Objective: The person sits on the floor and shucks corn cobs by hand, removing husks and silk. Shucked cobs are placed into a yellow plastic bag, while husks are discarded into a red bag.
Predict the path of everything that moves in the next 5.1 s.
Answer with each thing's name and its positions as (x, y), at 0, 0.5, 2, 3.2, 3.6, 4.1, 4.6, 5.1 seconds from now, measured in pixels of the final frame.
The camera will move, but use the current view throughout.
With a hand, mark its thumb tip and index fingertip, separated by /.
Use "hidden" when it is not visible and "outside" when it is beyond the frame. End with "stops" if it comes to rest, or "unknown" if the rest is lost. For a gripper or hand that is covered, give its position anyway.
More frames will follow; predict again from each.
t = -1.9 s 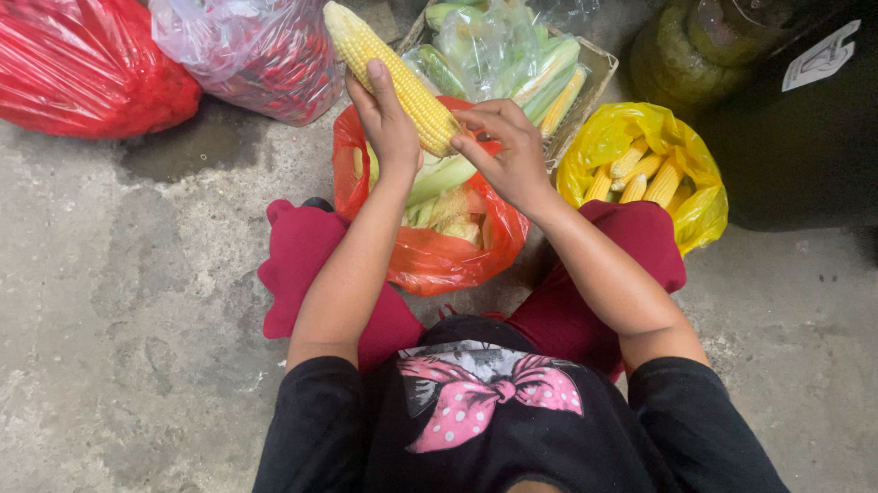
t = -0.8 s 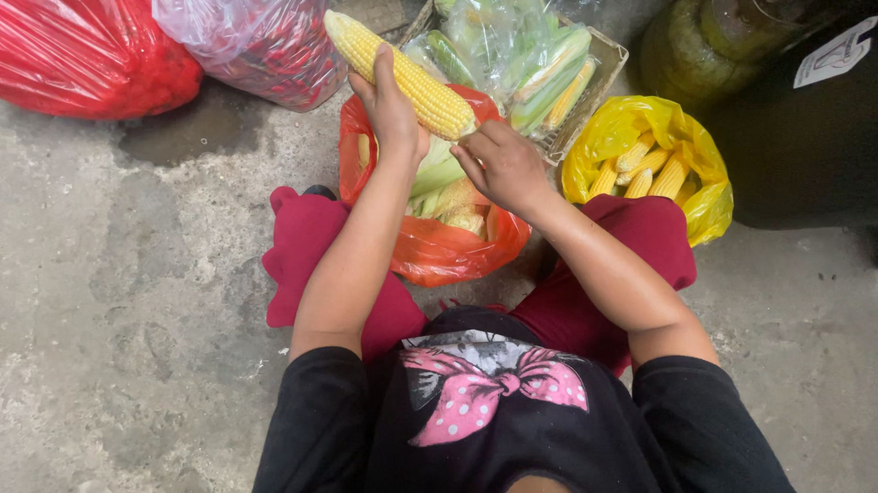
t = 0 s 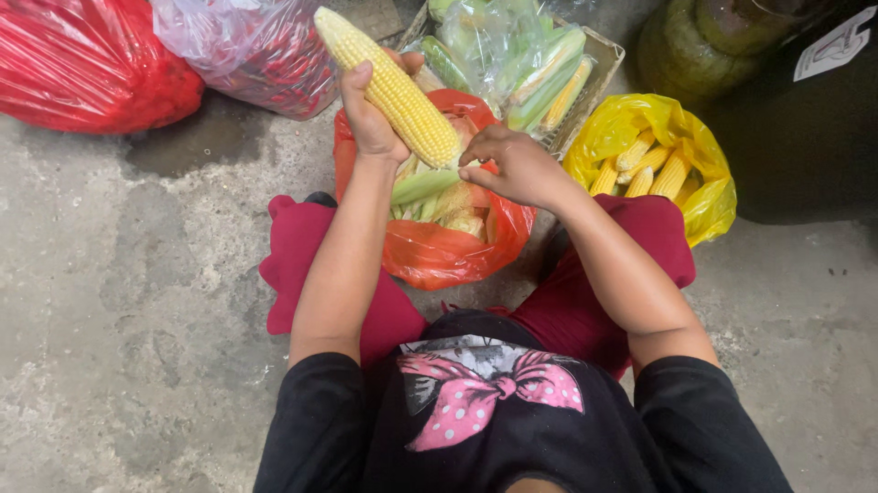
plump yellow shucked corn cob: (390, 90) (422, 103) (520, 80) (398, 83) (391, 84) (392, 82) (403, 81) (465, 92)
left hand: (362, 68)/(393, 60) (399, 78)/(431, 73) (452, 107)/(455, 90) (405, 71)/(395, 63) (389, 68)/(386, 66) (395, 69)/(385, 68) (418, 75)/(392, 61) (487, 125)/(450, 82)
right hand: (467, 177)/(467, 166) (443, 188)/(461, 104) (554, 98)/(507, 101) (490, 121)/(505, 124) (496, 107)/(491, 103) (474, 130)/(497, 99) (502, 114)/(521, 126) (478, 110)/(493, 89)

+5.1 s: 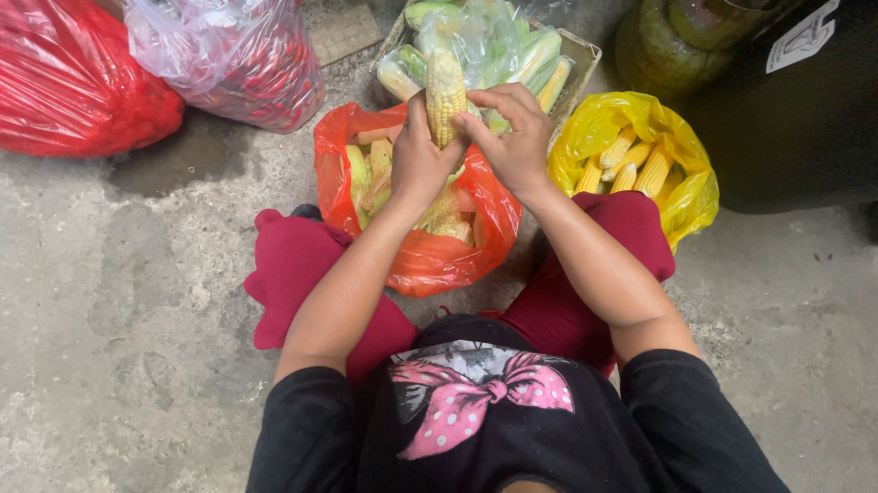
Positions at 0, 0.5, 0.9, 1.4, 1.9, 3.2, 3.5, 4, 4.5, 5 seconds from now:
plump yellow shucked corn cob: (446, 99) (445, 99) (457, 105) (419, 113) (449, 100) (609, 130) (670, 170) (656, 168) (637, 171) (647, 161)
left hand: (470, 129)/(431, 89) (474, 126)/(437, 83) (479, 135)/(447, 84) (421, 100)/(402, 79) (313, 68)/(278, 64) (351, 63)/(366, 72) (351, 70)/(357, 68) (331, 86)/(334, 79) (337, 82)/(337, 75) (438, 182)/(434, 179)
right hand: (460, 116)/(473, 94) (494, 99)/(511, 87) (491, 95)/(489, 99) (427, 196)/(444, 93) (471, 158)/(487, 95) (630, 173)/(643, 133) (689, 171)/(678, 176) (660, 159)/(675, 160) (628, 162)/(663, 152) (442, 264)/(446, 258)

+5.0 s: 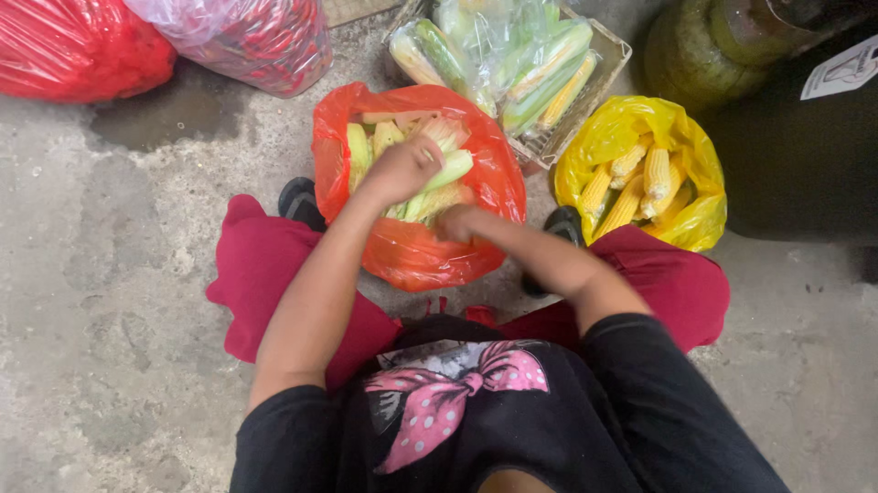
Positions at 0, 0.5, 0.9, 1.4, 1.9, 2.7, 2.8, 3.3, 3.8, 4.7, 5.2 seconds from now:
red plastic bag of husks: (418, 188) (415, 174) (415, 183) (437, 180) (451, 160) (439, 117) (438, 119) (426, 169) (397, 210) stops
clear plastic pack of green corn: (543, 71) (543, 71) (543, 71) (543, 71) (543, 71) (549, 58) (562, 66) (615, 65) (410, 169) (419, 182) (431, 169)
slender pale corn cob: hidden hidden hidden hidden hidden hidden hidden (626, 59) (441, 141) (460, 148) (464, 140)
left hand: (437, 167)/(433, 162) (386, 231)/(385, 216) (393, 208)/(399, 195) (412, 118)/(414, 48) (448, 182)/(441, 151) (457, 121)/(454, 59) (460, 116)/(457, 54) (410, 136)/(414, 117) (421, 113)/(401, 94) (455, 131)/(405, 85) (401, 96)/(410, 70)
right hand: (432, 248)/(437, 241) (432, 243)/(438, 227) (472, 162)/(487, 139) (570, 67)/(564, 55) (532, 79)/(532, 78) (542, 74)/(588, 85) (562, 82)/(596, 94) (624, 91)/(616, 51) (431, 170)/(454, 95) (471, 90)/(476, 97) (502, 88)/(492, 73)

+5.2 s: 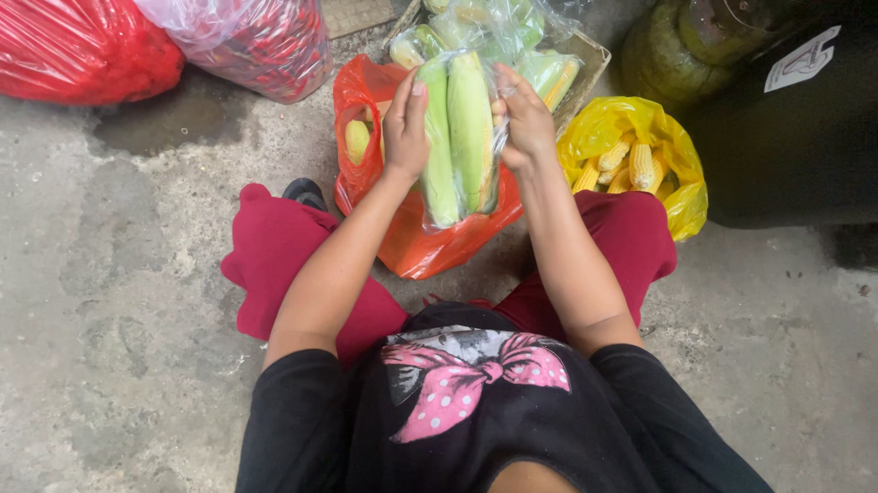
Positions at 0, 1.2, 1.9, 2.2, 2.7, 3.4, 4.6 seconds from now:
clear plastic pack of green corn: (458, 137) (401, 119) (410, 152) (414, 158) (364, 149) stops
slender pale corn cob: (472, 131) (420, 145) (506, 143) (508, 120) (526, 123) (418, 91) (423, 166)
left hand: (417, 88)/(423, 67) (358, 88)/(374, 93) (403, 110)/(376, 103) (424, 180)/(400, 116) (414, 114)/(392, 80) (407, 76)/(413, 68) (414, 133)/(414, 142)
right hand: (505, 84)/(496, 71) (408, 159)/(419, 127) (511, 140)/(522, 122) (512, 116)/(530, 108) (539, 106)/(556, 106) (473, 100)/(461, 106) (497, 239)/(499, 178)

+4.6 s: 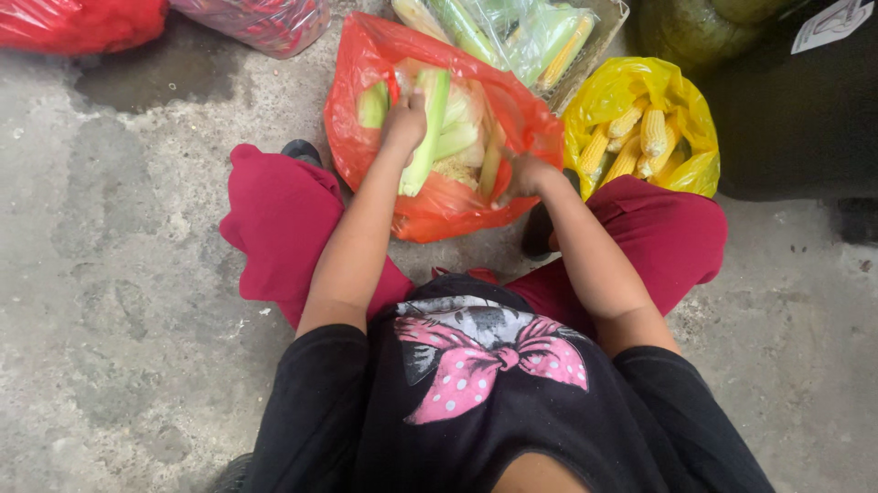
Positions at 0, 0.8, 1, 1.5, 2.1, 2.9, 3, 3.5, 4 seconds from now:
slender pale corn cob: (425, 130) (431, 114) (439, 105) (458, 86) (463, 103) (462, 98) (461, 96) (441, 96) (452, 92)
left hand: (417, 93)/(416, 103) (420, 79)/(424, 87) (423, 78)/(427, 83) (434, 65)/(449, 72) (447, 58)/(480, 64) (417, 54)/(438, 62) (406, 51)/(437, 63) (392, 74)/(446, 75) (459, 68)/(448, 45)
right hand: (501, 210)/(506, 144) (457, 153)/(465, 123) (483, 112)/(487, 112) (486, 45)/(469, 47) (497, 52)/(468, 20) (487, 50)/(467, 69) (492, 56)/(471, 69) (484, 61)/(472, 50) (463, 82)/(468, 67)

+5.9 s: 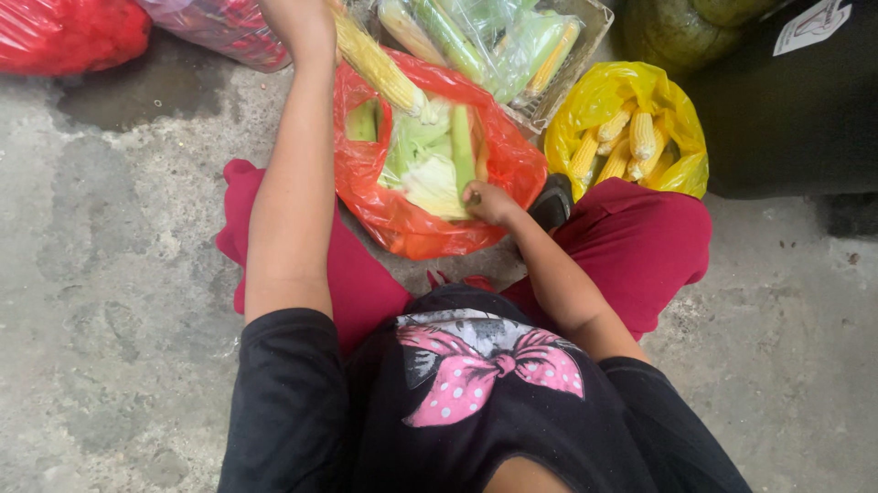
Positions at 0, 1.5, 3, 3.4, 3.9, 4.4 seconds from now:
slender pale corn cob: hidden (460, 92) (422, 83) (411, 70) (419, 77) (426, 71)
right hand: (464, 206)/(463, 196) (506, 124)/(512, 97) (489, 138)/(480, 156) (460, 133)/(466, 109) (434, 154)/(447, 128) (446, 145)/(449, 141)

